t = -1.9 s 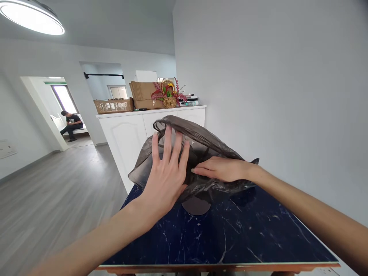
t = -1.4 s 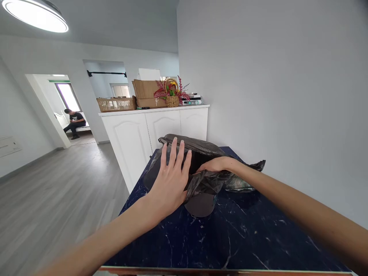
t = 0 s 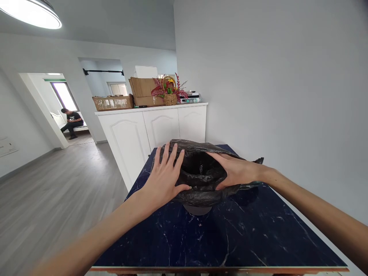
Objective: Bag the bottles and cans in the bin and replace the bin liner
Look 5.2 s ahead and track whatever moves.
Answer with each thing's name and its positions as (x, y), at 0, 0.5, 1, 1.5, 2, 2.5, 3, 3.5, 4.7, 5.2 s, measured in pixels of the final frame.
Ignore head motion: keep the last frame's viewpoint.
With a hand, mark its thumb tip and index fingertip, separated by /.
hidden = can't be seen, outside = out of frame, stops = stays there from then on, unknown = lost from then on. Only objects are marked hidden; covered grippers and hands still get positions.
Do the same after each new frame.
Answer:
black bin liner: (198, 172) (199, 172) (200, 173) (198, 169) (197, 172) (197, 174) (198, 177) (199, 179) (205, 182) (275, 212)
small grey-purple bin: (198, 195) (198, 195) (198, 195) (198, 195) (198, 195) (198, 195) (198, 195) (198, 195) (198, 202) (261, 232)
left hand: (188, 184)/(187, 150) (189, 185)/(187, 149) (195, 184)/(199, 164) (182, 150)/(185, 144) (178, 140)/(190, 154) (174, 159)/(184, 160) (186, 193)/(179, 164) (182, 202)/(179, 173) (158, 208)/(159, 198) (158, 207)/(159, 198)
right hand: (215, 192)/(201, 148) (216, 191)/(203, 149) (217, 191)/(206, 151) (215, 171)/(212, 145) (219, 174)/(211, 155) (215, 192)/(213, 162) (215, 200)/(214, 166) (227, 194)/(220, 173) (207, 190)/(203, 186) (295, 231)/(278, 222)

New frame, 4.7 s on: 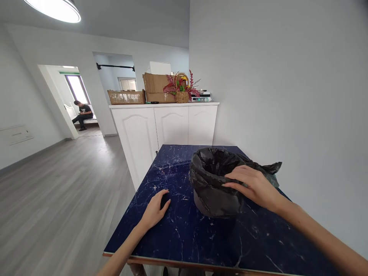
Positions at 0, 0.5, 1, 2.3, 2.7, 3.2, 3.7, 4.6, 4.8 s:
black bin liner: (217, 180) (291, 216) (326, 206) (319, 204) stops
small grey-purple bin: (216, 198) (280, 234) (305, 218) (309, 219) stops
translucent black plastic bag: (262, 173) (262, 173) (262, 173) (241, 178) (235, 179) (212, 185) (210, 205) (222, 209) (219, 213)
left hand: (170, 201)/(170, 192) (170, 200)/(170, 192) (170, 200)/(170, 191) (170, 201)/(171, 193) (170, 201)/(171, 193) (170, 201)/(171, 194) (207, 187)/(206, 185) (200, 185)/(203, 182) (215, 201)/(216, 194)
right hand: (228, 186)/(222, 183) (327, 236)/(306, 225) (321, 210)/(319, 184) (226, 171)/(228, 167) (224, 170)/(225, 164) (220, 178)/(219, 175) (212, 189)/(210, 186) (241, 204)/(240, 190) (223, 202)/(213, 191)

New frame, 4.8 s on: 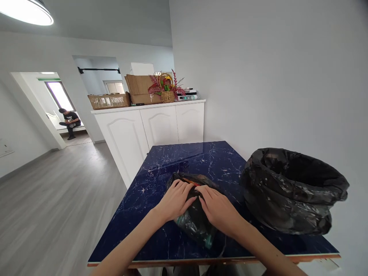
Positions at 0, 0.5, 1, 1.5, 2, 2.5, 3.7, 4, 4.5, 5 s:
translucent black plastic bag: (197, 211) (196, 208) (198, 211) (200, 214) (194, 213) (192, 215) (197, 218) (193, 219) (191, 220) (188, 223)
clear bottle with teal cap: hidden hidden (201, 213) (198, 207) (131, 169) (127, 185) (129, 183) stops
clear bottle with teal cap: hidden hidden hidden hidden (180, 224) (180, 224) (190, 247) (183, 239) (188, 233) (191, 229)
left hand: (196, 199)/(198, 192) (190, 214)/(193, 212) (200, 216)/(203, 206) (202, 215)/(207, 201) (129, 165)/(125, 158) (129, 178)/(123, 173) (176, 234)/(184, 239) (161, 252)/(168, 259) (161, 255)/(164, 264) (190, 236)/(189, 208)
right hand: (203, 199)/(194, 190) (202, 226)/(206, 235) (218, 227)/(216, 232) (222, 223)/(217, 222) (216, 219)/(212, 210) (210, 209)/(202, 200) (197, 238)/(195, 228) (192, 240)/(192, 238) (197, 249)/(195, 227) (201, 237)/(198, 217)

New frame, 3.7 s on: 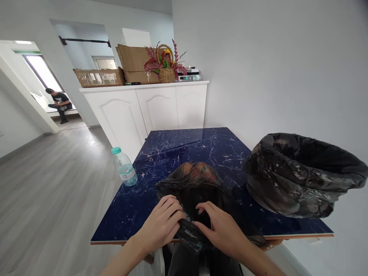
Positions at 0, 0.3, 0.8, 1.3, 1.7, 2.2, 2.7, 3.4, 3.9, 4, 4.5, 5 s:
translucent black plastic bag: (198, 203) (194, 203) (191, 204) (192, 209) stops
clear bottle with teal cap: (190, 228) (183, 221) (187, 216) (193, 214) (101, 192) (110, 184) (117, 177) stops
orange soda can: hidden hidden hidden hidden hidden hidden (195, 179) (204, 209) (173, 228) (162, 232) (110, 211) (109, 205)
left hand: (177, 218)/(185, 222) (162, 234)/(168, 241) (161, 236)/(165, 245) (192, 221)/(192, 194) (119, 189)/(104, 179) (121, 179)/(109, 176) (128, 175)/(115, 171) (149, 222)/(143, 207) (164, 258)/(162, 200) (167, 254)/(168, 208) (125, 209)/(112, 206) (122, 200)/(110, 199)
right hand: (198, 221)/(196, 212) (193, 224)/(193, 220) (198, 231)/(195, 211) (207, 224)/(204, 204) (202, 220)/(195, 213) (199, 199)/(193, 184) (192, 181)/(193, 171) (207, 220)/(211, 195) (184, 248)/(184, 213) (173, 255)/(174, 215) (203, 202)/(197, 192) (208, 186)/(204, 174)

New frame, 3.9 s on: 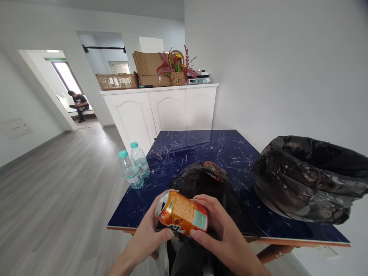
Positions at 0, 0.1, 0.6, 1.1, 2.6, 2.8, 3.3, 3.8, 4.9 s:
translucent black plastic bag: (210, 195) (210, 195) (210, 195) (210, 195) (215, 196) (218, 198) (207, 197) (207, 198) (217, 212)
orange soda can: (183, 214) (172, 216) (126, 198) (124, 194) stops
orange soda can: (213, 170) (213, 170) (213, 170) (213, 170) (210, 188) (177, 178) (154, 174) (149, 175) (150, 172)
left hand: (175, 236)/(172, 190) (177, 234)/(177, 198) (139, 197)/(128, 195) (136, 190)/(124, 189) (201, 206)/(202, 192) (197, 210)/(202, 201) (197, 214)/(199, 195) (198, 213)/(199, 195) (192, 213)/(198, 209)
right hand: (192, 231)/(192, 202) (183, 236)/(183, 203) (210, 197)/(204, 188) (215, 184)/(211, 173) (222, 192)/(205, 189) (185, 183)/(175, 184) (148, 185)/(156, 173) (149, 188)/(156, 169) (235, 208)/(227, 205)

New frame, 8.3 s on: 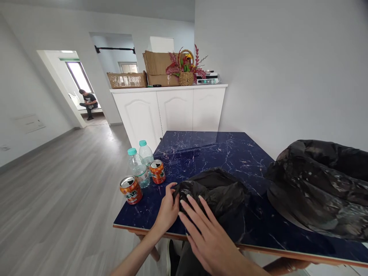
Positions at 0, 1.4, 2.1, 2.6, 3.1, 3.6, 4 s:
translucent black plastic bag: (212, 203) (205, 191) (195, 199) (211, 208) (210, 195) (212, 197) (209, 198)
left hand: (178, 193)/(177, 185) (175, 222)/(180, 199) (165, 237)/(174, 220) (179, 231)/(196, 224) (209, 209)/(212, 192) (198, 212)/(206, 195) (198, 210)/(197, 202)
right hand: (194, 234)/(176, 216) (196, 193)/(193, 180) (217, 192)/(214, 178) (194, 236)/(189, 207) (214, 189)/(219, 171) (209, 216)/(205, 192) (220, 201)/(215, 205)

